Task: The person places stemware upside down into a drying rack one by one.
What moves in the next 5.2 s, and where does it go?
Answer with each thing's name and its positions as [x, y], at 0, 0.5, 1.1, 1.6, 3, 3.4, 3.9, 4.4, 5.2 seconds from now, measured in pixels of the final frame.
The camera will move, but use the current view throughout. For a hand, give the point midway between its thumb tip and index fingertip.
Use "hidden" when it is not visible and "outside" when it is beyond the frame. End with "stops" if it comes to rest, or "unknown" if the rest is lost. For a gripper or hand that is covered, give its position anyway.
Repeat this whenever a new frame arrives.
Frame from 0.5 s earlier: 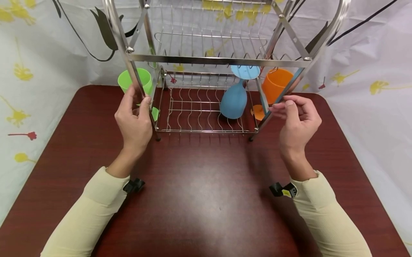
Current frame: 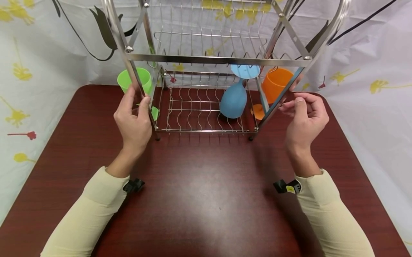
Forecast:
right hand: [302, 95] [297, 93] [291, 90] [291, 87] [286, 83] [284, 81] [283, 81] [282, 81] [289, 83]

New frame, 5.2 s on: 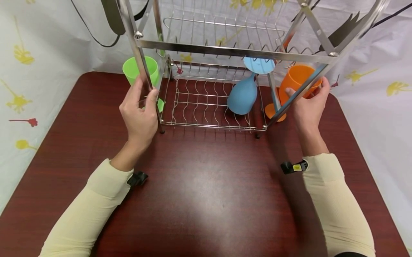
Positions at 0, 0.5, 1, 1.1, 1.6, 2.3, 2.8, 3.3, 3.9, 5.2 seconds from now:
orange plastic goblet: [294, 87] [298, 91] [301, 94] [301, 95] [304, 97] [308, 101] [311, 103] [311, 105] [311, 108] [309, 120]
right hand: [305, 81] [308, 86] [312, 89] [313, 90] [314, 93] [319, 97] [324, 97] [326, 100] [328, 104] [329, 114]

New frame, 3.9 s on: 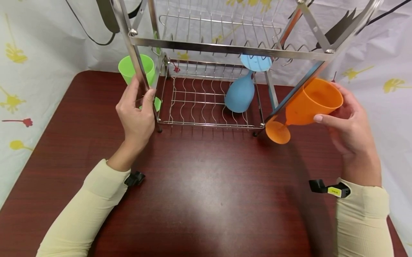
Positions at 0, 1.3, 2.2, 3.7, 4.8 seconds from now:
orange plastic goblet: [308, 106] [306, 117] [299, 121] [269, 117] [252, 112]
right hand: [325, 101] [326, 111] [314, 115] [283, 111] [263, 109]

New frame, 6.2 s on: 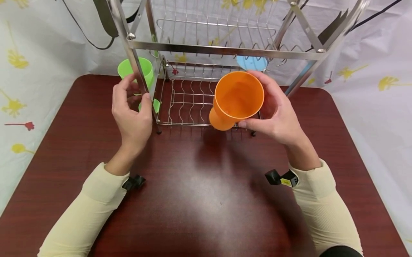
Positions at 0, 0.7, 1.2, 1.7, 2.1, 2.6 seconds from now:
orange plastic goblet: [237, 100] [233, 97] [230, 97] [221, 104] [219, 107] [214, 109]
left hand: [144, 84] [171, 99] [181, 97] [191, 102] [196, 103] [198, 102]
right hand: [246, 99] [243, 98] [239, 99] [232, 106] [230, 109] [225, 116]

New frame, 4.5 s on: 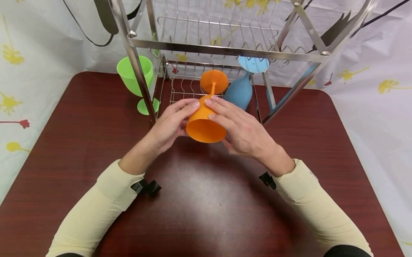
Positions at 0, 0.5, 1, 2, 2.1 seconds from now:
right hand: [218, 124] [221, 125] [222, 124] [243, 111] [246, 110]

